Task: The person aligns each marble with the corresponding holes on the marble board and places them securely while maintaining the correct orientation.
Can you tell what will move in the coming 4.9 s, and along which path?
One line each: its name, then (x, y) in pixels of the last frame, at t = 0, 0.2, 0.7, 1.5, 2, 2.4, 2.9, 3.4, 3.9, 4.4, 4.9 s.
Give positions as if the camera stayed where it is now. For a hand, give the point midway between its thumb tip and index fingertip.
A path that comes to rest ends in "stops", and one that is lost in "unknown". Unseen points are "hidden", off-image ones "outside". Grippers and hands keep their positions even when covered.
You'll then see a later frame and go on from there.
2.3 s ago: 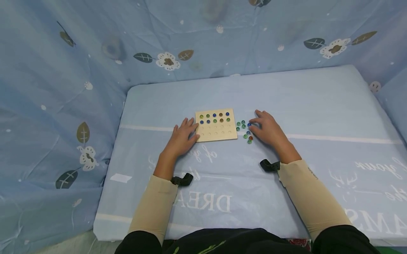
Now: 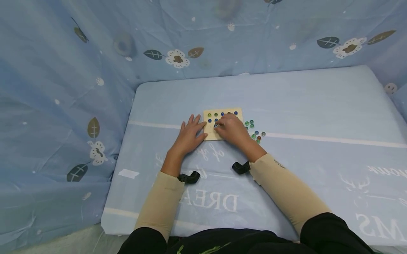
green glass marble: (252, 126) (252, 126) (252, 126) (252, 126) (252, 126) (252, 126) (252, 126) (252, 126) (252, 125) (242, 120) (222, 124)
right hand: (213, 126) (209, 126) (207, 127) (227, 120) (250, 120) (251, 125) (250, 127) (250, 127) (250, 125) (241, 121) (220, 125)

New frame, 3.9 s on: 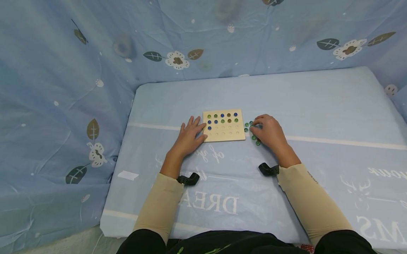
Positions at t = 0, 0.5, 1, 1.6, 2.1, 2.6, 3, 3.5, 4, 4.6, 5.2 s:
green glass marble: (252, 126) (241, 121) (222, 125) (216, 128) stops
right hand: (250, 127) (240, 122) (220, 126) (215, 127) (214, 127) (214, 127) (221, 125) (240, 118) (253, 114) (256, 120) (262, 134)

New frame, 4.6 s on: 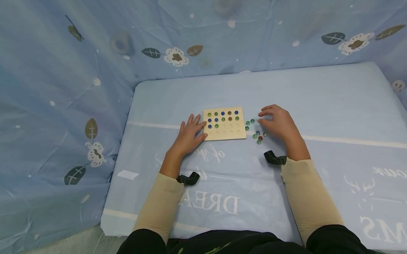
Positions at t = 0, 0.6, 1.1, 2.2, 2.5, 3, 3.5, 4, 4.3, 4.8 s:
amber glass marble: (265, 134) (265, 134) (264, 133) (263, 126) (262, 119) (247, 119) (228, 123) (223, 125) stops
right hand: (258, 119) (264, 133) (264, 135) (262, 127) (260, 120) (245, 119) (225, 124) (220, 126) (220, 126) (223, 123)

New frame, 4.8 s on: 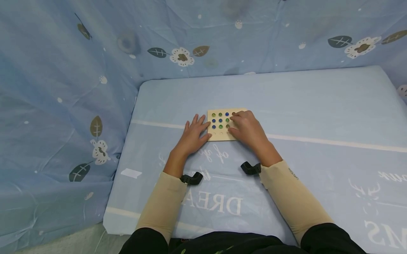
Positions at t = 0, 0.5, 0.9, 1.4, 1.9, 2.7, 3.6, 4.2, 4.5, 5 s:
right hand: (228, 124) (244, 122) (257, 118) (256, 121) (252, 129) (251, 129) (251, 126) (251, 126) (251, 125) (250, 121)

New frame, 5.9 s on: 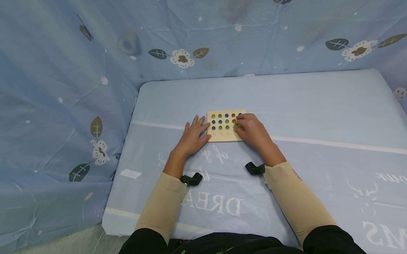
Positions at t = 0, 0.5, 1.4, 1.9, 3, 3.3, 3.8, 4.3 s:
right hand: (233, 127) (232, 128) (241, 125) (253, 121) stops

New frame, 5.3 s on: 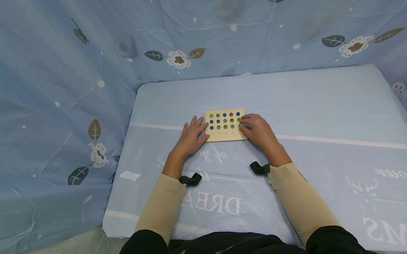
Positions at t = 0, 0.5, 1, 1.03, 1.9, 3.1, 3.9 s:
right hand: (238, 125) (237, 126) (237, 127) (237, 127) (250, 121) (249, 128) (247, 132)

